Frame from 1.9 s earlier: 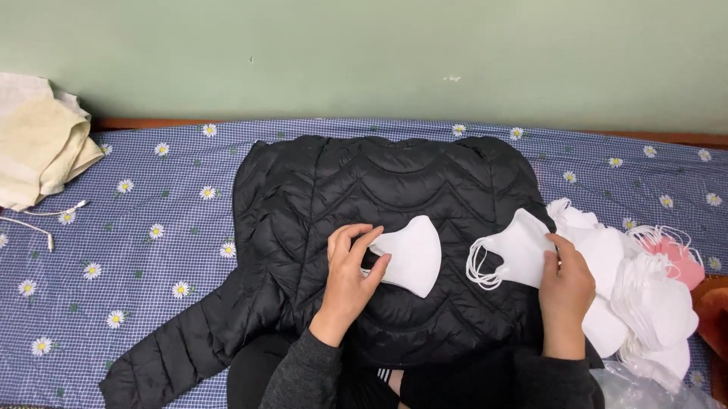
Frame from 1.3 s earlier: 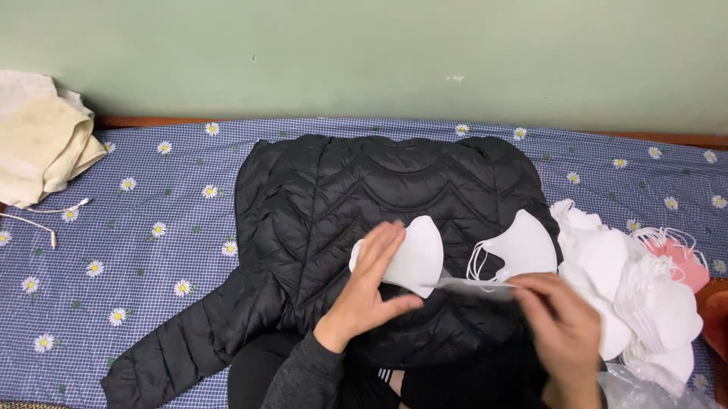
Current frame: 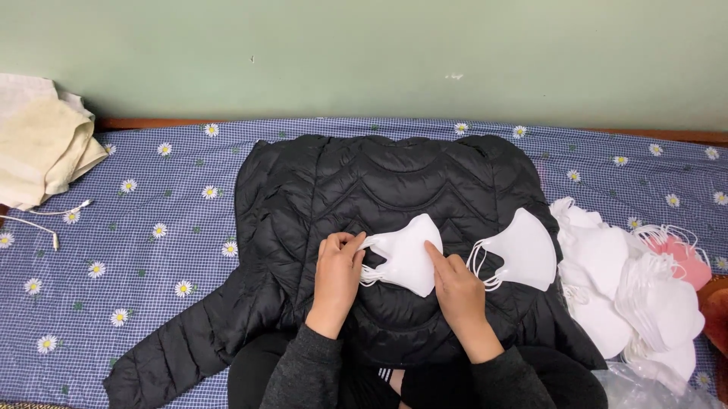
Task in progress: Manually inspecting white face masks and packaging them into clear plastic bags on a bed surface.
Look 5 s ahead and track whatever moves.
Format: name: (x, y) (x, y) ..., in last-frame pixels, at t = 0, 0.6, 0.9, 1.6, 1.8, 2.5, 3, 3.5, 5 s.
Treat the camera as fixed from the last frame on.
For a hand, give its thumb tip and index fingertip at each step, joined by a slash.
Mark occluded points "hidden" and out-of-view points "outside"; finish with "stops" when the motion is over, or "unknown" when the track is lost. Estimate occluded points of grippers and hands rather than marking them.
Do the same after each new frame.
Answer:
white face mask: (524, 250) (521, 248) (517, 247) (449, 291) (426, 263) (410, 255) (410, 256) (410, 256) hidden
white face mask: hidden hidden hidden (523, 250) (523, 250) (523, 250) (523, 250) (517, 248) (409, 255)
left hand: (362, 254)/(362, 235) (374, 252)/(363, 224) (374, 253)/(365, 225) (406, 293)/(403, 247) (368, 254)/(372, 240) (364, 252)/(364, 236) (372, 254)/(361, 226) (374, 253)/(360, 225) (359, 249)/(362, 235)
right hand: (442, 263)/(429, 245) (526, 259)/(554, 241) (527, 259)/(550, 244) (489, 287)/(482, 270) (459, 269)/(466, 242) (444, 261)/(428, 246) (472, 252)/(465, 235) (524, 259)/(554, 234) (440, 263)/(431, 244)

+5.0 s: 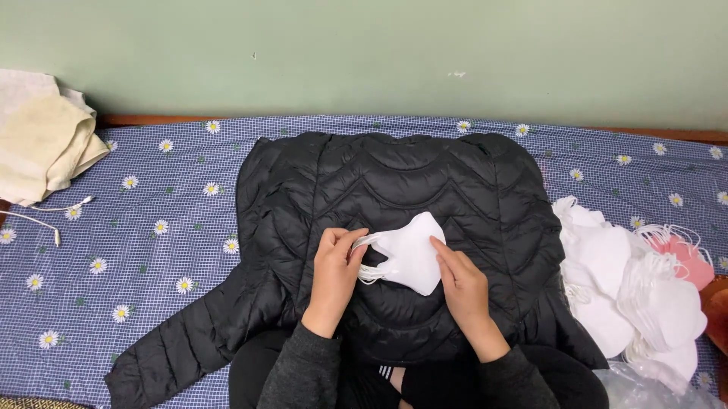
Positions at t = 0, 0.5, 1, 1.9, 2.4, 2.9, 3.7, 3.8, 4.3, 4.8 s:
stack of white face masks: (412, 256) (412, 256) (412, 256) (415, 255) (415, 283) (417, 279) (416, 276) (417, 279) (418, 289) (411, 284)
left hand: (362, 247)/(364, 233) (368, 253)/(368, 230) (373, 249)/(360, 218) (401, 255)/(386, 222) (422, 296)/(406, 243) (409, 283)/(406, 251) (413, 278)/(409, 265) (412, 275)/(410, 265) (414, 288)/(410, 279) (395, 273)/(389, 272)
right hand: (443, 261)/(433, 243) (442, 264)/(435, 242) (600, 281)/(677, 269) (435, 257)/(458, 227) (426, 285)/(428, 255) (419, 302)/(450, 254) (416, 307)/(444, 257) (415, 306)/(443, 258) (430, 295)/(425, 276) (439, 289)/(450, 253)

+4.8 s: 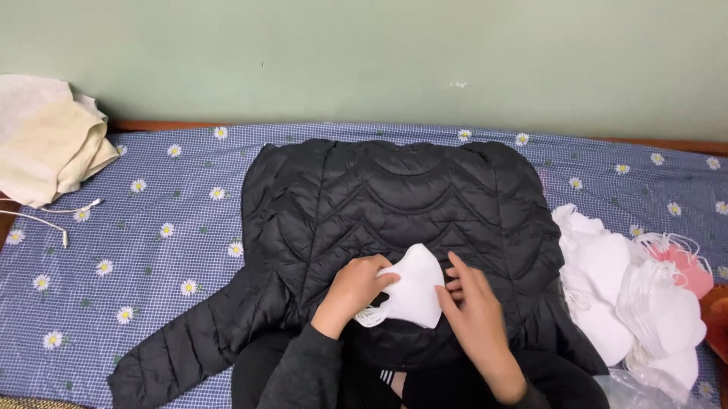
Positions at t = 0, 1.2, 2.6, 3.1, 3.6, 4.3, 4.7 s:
clear plastic bag: hidden hidden hidden hidden (607, 338) (432, 221) (395, 194)
left hand: (396, 277)/(390, 276) (396, 276)/(387, 268) (401, 281)/(393, 274) (401, 279)/(386, 259) (395, 263)/(392, 239) (369, 245)/(377, 234) (353, 241)/(350, 238)
right hand: (439, 293)/(450, 258) (566, 279)/(569, 253) (673, 357)/(666, 323) unknown

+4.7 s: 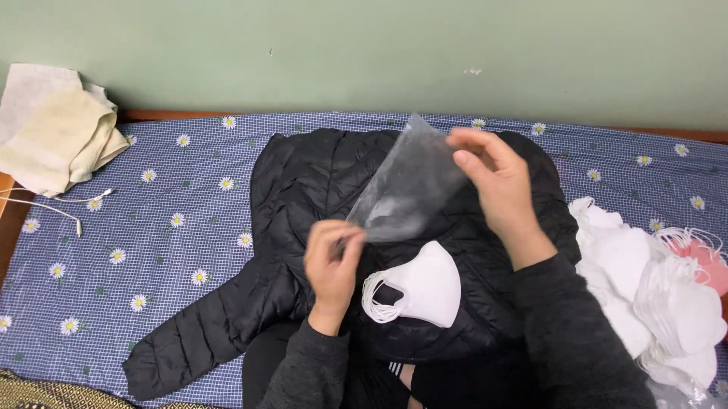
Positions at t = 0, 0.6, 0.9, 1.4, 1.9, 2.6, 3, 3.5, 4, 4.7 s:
stack of white face masks: (427, 285) (424, 287) (427, 286) (404, 265) (401, 260) (403, 254) (398, 263) (403, 247) stops
clear plastic bag: (407, 185) (370, 192) (376, 196) (400, 189) (399, 190) (399, 189) (393, 190) (395, 187) (395, 187) (389, 185)
left hand: (363, 233)/(361, 230) (375, 229)/(380, 217) (372, 233)/(366, 195) (382, 231)/(380, 212) (383, 226)/(383, 209) (375, 235)/(382, 222) (376, 229)/(366, 231) (379, 231)/(370, 233) (375, 235)/(365, 236) (370, 235)/(367, 229)
right hand: (454, 153)/(459, 129) (442, 278)/(466, 249) (443, 281)/(455, 255) (416, 249)/(414, 235) (412, 246)/(419, 225) (419, 241)/(405, 230) (414, 250)/(397, 241) (425, 238)/(415, 225) (426, 235)/(419, 222) (405, 305)/(403, 228)

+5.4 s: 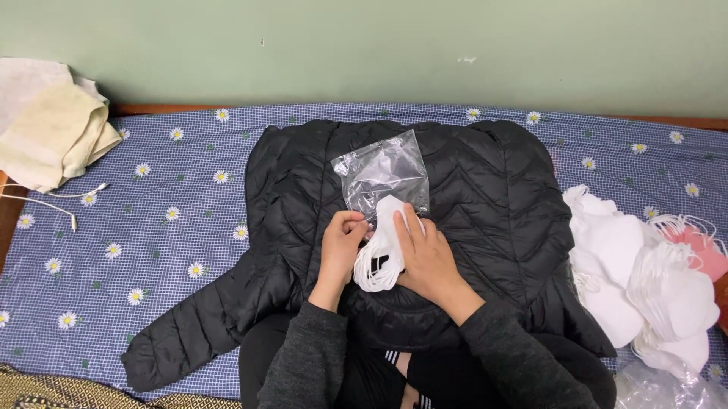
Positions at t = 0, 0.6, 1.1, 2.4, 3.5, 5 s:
stack of white face masks: (387, 235) (385, 231) (389, 207) (380, 200) (376, 192) (384, 181)
left hand: (364, 225)/(362, 220) (362, 223)/(360, 219) (368, 226)/(363, 214) (373, 226)/(370, 216) (388, 229)/(377, 210) (365, 254)/(348, 211)
right hand: (395, 271)/(396, 214) (399, 240)/(382, 215) (408, 214)/(375, 193) (391, 207)/(388, 179) (391, 202)/(380, 172) (397, 191)/(386, 161)

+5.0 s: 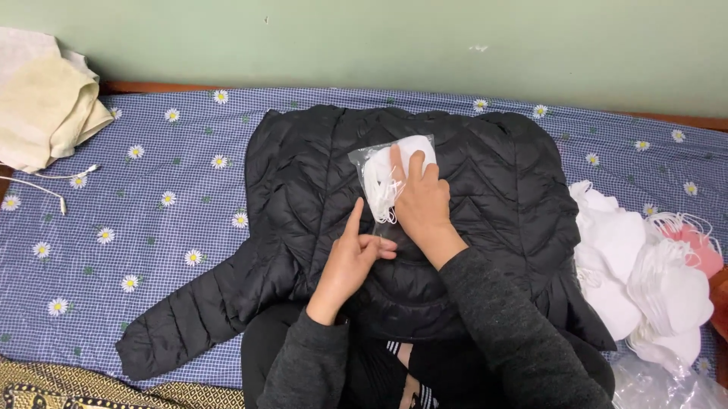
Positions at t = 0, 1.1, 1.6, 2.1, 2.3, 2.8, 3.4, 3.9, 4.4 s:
stack of white face masks: (394, 169) (407, 183) (412, 190) (415, 189) (411, 190) (410, 197) (404, 201) (409, 205) (267, 193)
clear plastic bag: (392, 176) (404, 190) (405, 195) (406, 192) (404, 192) (405, 195) (399, 200) (407, 205) (265, 197)
left hand: (374, 243)/(357, 200) (387, 226)/(364, 178) (384, 227)/(387, 185) (402, 224)/(417, 203) (396, 243)/(403, 230) (385, 233)/(382, 229) (372, 226)/(363, 227) (380, 230)/(367, 221) (257, 243)/(251, 218)
right hand: (406, 180)/(396, 149) (432, 217)/(410, 201) (422, 258)/(407, 242) (439, 248)/(430, 239) (435, 248)/(431, 243) (435, 233)/(434, 232) (429, 225)/(436, 219) (436, 231)/(443, 230) (462, 241)/(458, 245)

